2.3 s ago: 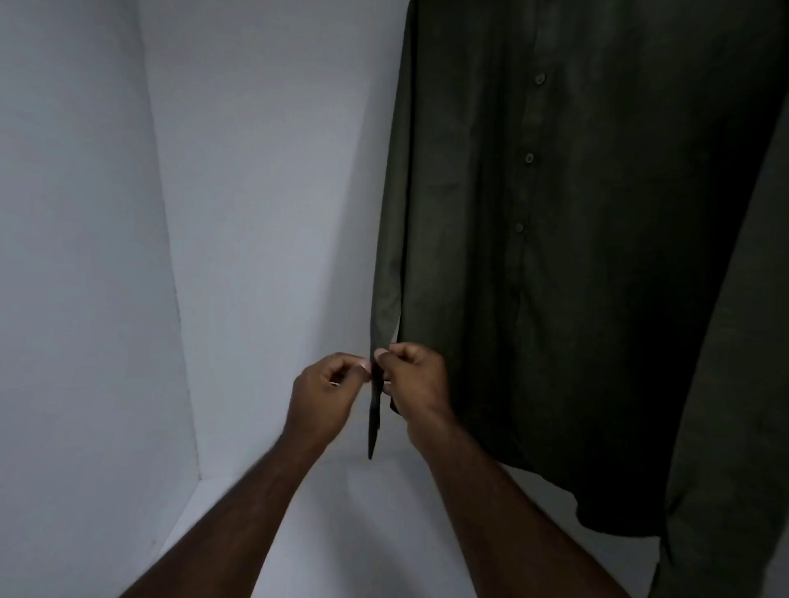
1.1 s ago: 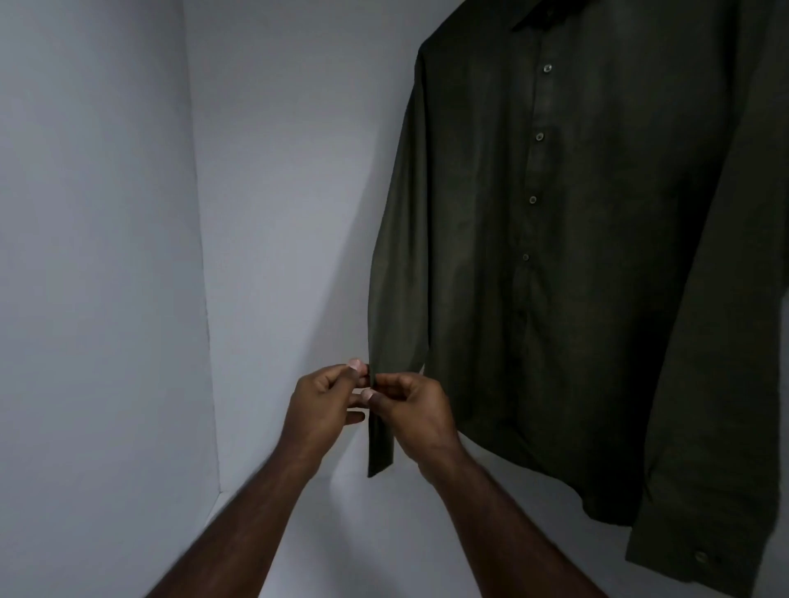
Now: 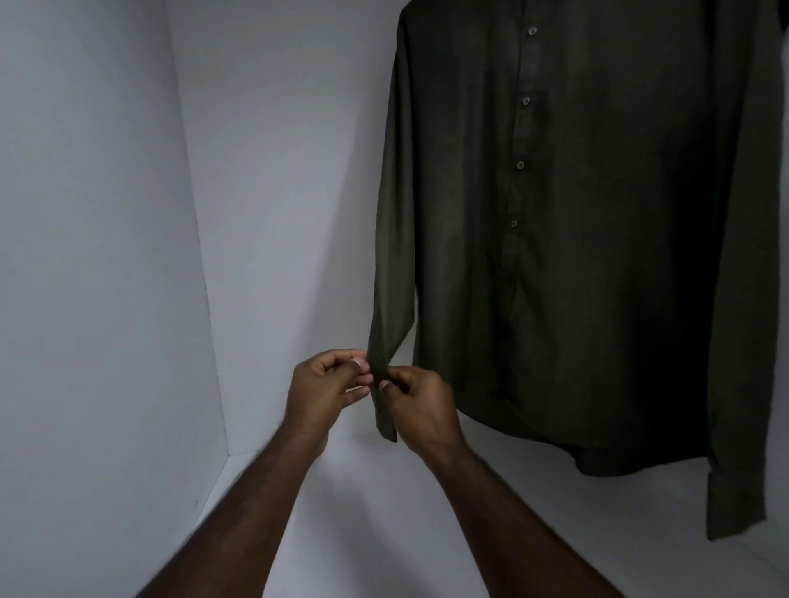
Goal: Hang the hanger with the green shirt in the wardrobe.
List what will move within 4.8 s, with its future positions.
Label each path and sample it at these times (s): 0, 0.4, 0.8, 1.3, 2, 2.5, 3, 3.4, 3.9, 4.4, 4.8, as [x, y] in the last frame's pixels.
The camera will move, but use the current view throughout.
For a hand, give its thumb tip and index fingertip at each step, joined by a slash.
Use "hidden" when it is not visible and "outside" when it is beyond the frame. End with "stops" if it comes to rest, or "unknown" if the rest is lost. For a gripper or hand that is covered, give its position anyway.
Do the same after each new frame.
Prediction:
green button-up shirt: [561, 222] [563, 221] [560, 223] [569, 221] [555, 224] [542, 213] [550, 215] [567, 215] [554, 216] [559, 220] [577, 249]
left hand: [358, 360]/[363, 354] [363, 391]/[372, 386] [365, 408]/[368, 396] [376, 417]/[373, 401] [344, 391]/[356, 387] [321, 394]/[340, 390] [389, 398]/[399, 394] [435, 389]/[439, 383] [450, 379]/[454, 371] [464, 399]/[467, 393] [462, 414]/[460, 403]
right hand: [383, 378]/[374, 370] [406, 383]/[400, 372] [425, 391]/[425, 381] [434, 401]/[439, 388] [412, 395]/[415, 388] [352, 417]/[352, 394] [446, 407]/[450, 391] [498, 395]/[499, 383] [504, 387]/[498, 371] [528, 389]/[529, 379] [520, 399]/[524, 389]

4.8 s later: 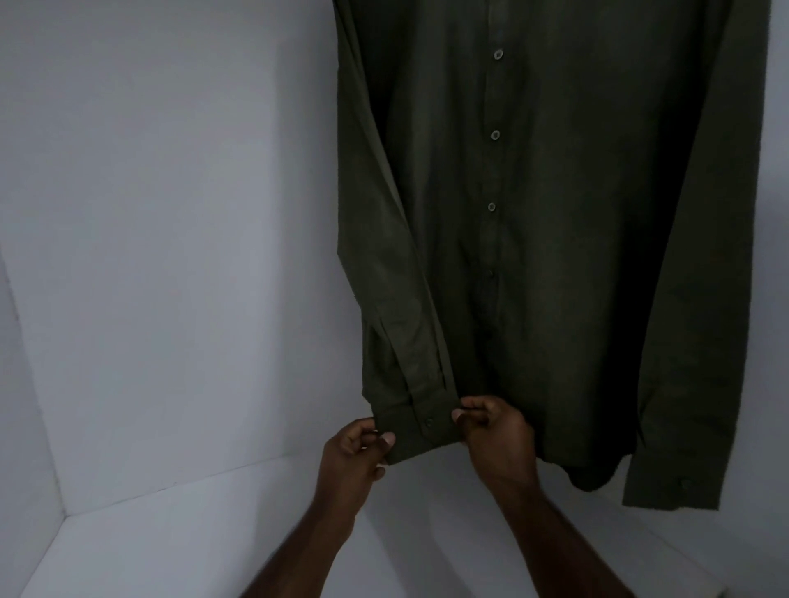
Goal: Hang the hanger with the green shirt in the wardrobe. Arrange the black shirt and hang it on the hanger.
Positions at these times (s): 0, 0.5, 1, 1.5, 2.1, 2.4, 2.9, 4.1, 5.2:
green button-up shirt: [536, 240] [531, 243] [519, 239] [507, 211] [507, 211] [507, 211] [507, 211] hidden hidden
left hand: [391, 436]/[389, 423] [379, 439]/[372, 409] [384, 417]/[386, 416] [375, 423]/[354, 400] [362, 420]/[327, 373] [380, 421]/[345, 367] [451, 423]/[406, 365] unknown
right hand: [456, 412]/[460, 399] [446, 419]/[449, 408] [443, 423]/[448, 404] [409, 444]/[432, 405] [385, 433]/[400, 378] [388, 437]/[397, 372] [456, 429]/[463, 363] unknown

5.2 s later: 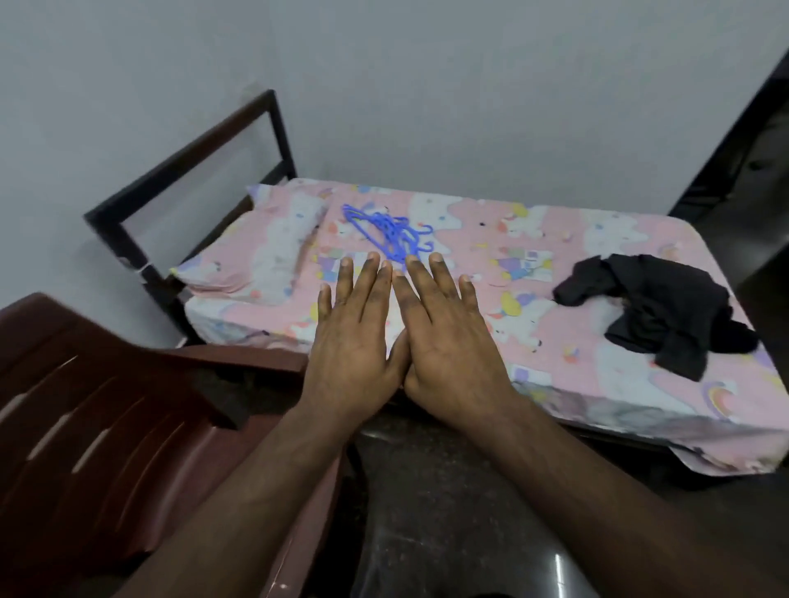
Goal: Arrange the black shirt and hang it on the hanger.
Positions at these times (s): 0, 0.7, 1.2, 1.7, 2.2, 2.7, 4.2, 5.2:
black button-up shirt: [653, 306] [653, 306] [653, 306] [653, 306] [653, 306] [654, 307] [634, 272] [545, 296]
left hand: [406, 330]/[385, 271] [572, 239]/[559, 212] [628, 221]/[624, 201] [677, 248]/[667, 236] [671, 253]/[658, 245] [675, 245]/[668, 245] [635, 227]/[638, 225] [519, 251]/[512, 252]
right hand: [421, 348]/[405, 276] [572, 259]/[570, 222] [628, 229]/[633, 208] [688, 254]/[697, 245] [706, 264]/[712, 263] [703, 258]/[697, 258] [661, 229]/[657, 229] [583, 248]/[577, 251]

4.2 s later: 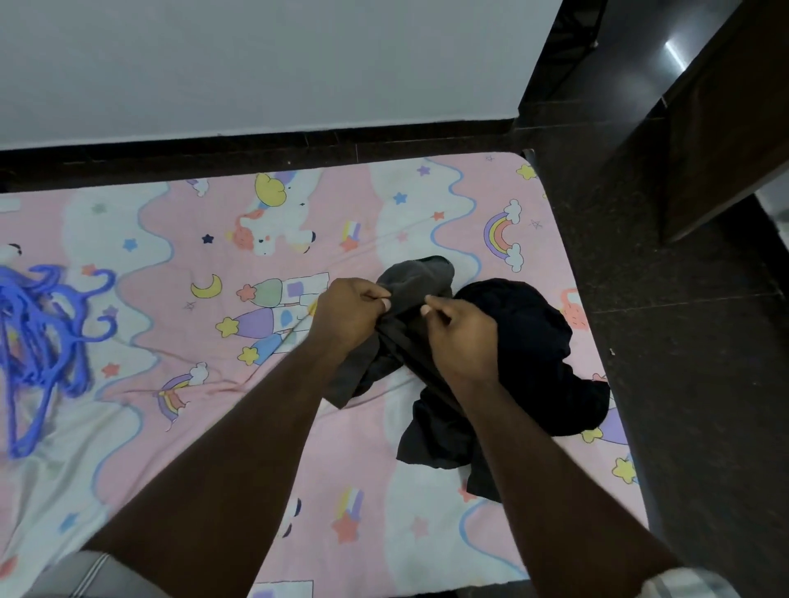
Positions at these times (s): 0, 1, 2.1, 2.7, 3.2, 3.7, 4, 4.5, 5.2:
black button-up shirt: [417, 358] [281, 439] [304, 431] [279, 445] [290, 449] [305, 448] [285, 451] [240, 449] [60, 430]
left hand: [387, 303]/[392, 297] [154, 431]/[159, 413] [245, 337]/[254, 334] [189, 373]/[189, 373] [177, 404]/[185, 408] [221, 363]/[230, 377] [188, 372]/[193, 385] outside outside
right hand: [430, 309]/[427, 299] [283, 394]/[284, 387] [291, 312]/[278, 306] [196, 371]/[205, 369] [239, 355]/[242, 348] [233, 356]/[240, 359] [204, 369]/[205, 371] [131, 337]/[121, 299] outside

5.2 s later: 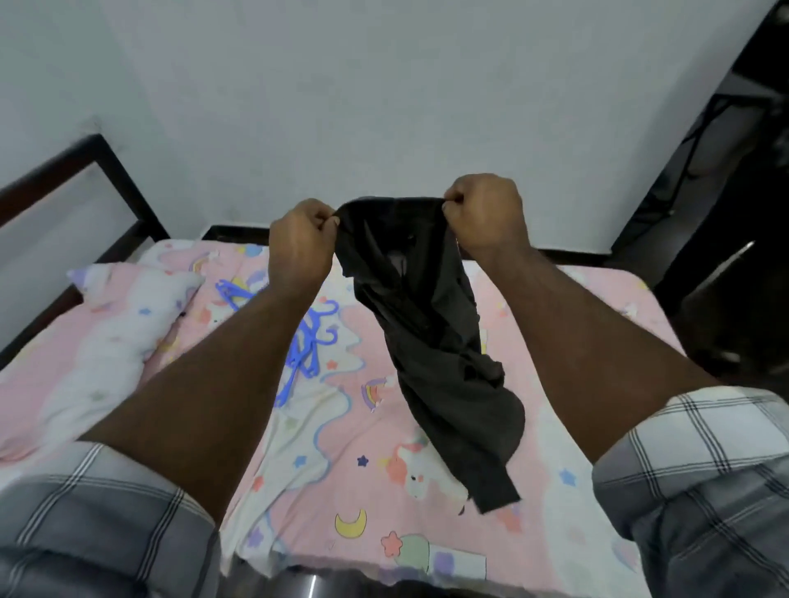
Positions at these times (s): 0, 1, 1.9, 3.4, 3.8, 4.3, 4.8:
black button-up shirt: [434, 345] [429, 361] [429, 361] [407, 379] [413, 391] [416, 375] [411, 358]
left hand: [329, 219]/[331, 223] [399, 250]/[382, 239] [417, 382]/[414, 378] [385, 326]/[385, 325] [391, 331]/[392, 336] [385, 324]/[386, 329] [370, 298]/[366, 297]
right hand: [463, 204]/[450, 201] [470, 256]/[478, 254] [450, 378]/[451, 377] [472, 344]/[471, 344] [475, 350]/[478, 352] [479, 329]/[480, 335] [480, 304]/[479, 294]

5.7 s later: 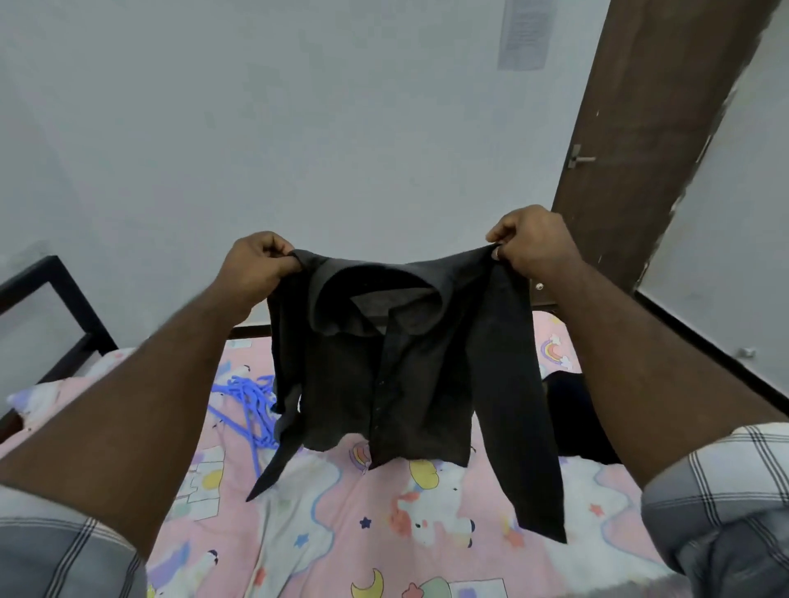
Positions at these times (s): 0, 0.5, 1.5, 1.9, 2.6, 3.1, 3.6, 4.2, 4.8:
black button-up shirt: [394, 364] [392, 397] [386, 417] [386, 417] [387, 416] [387, 415] [389, 456] stops
left hand: [301, 263]/[292, 262] [324, 301]/[321, 297] [353, 412]/[346, 408] [344, 444]/[335, 444] [337, 456]/[334, 467] [324, 453]/[325, 460] [306, 518]/[296, 524] [350, 466]/[333, 453] [300, 447]/[286, 443]
right hand: [497, 254]/[490, 241] [466, 298]/[459, 291] [405, 406]/[409, 401] [421, 442]/[422, 440] [439, 466]/[441, 465] [443, 458]/[445, 454] [465, 512]/[477, 518] [406, 470]/[416, 454] [342, 437]/[345, 428]

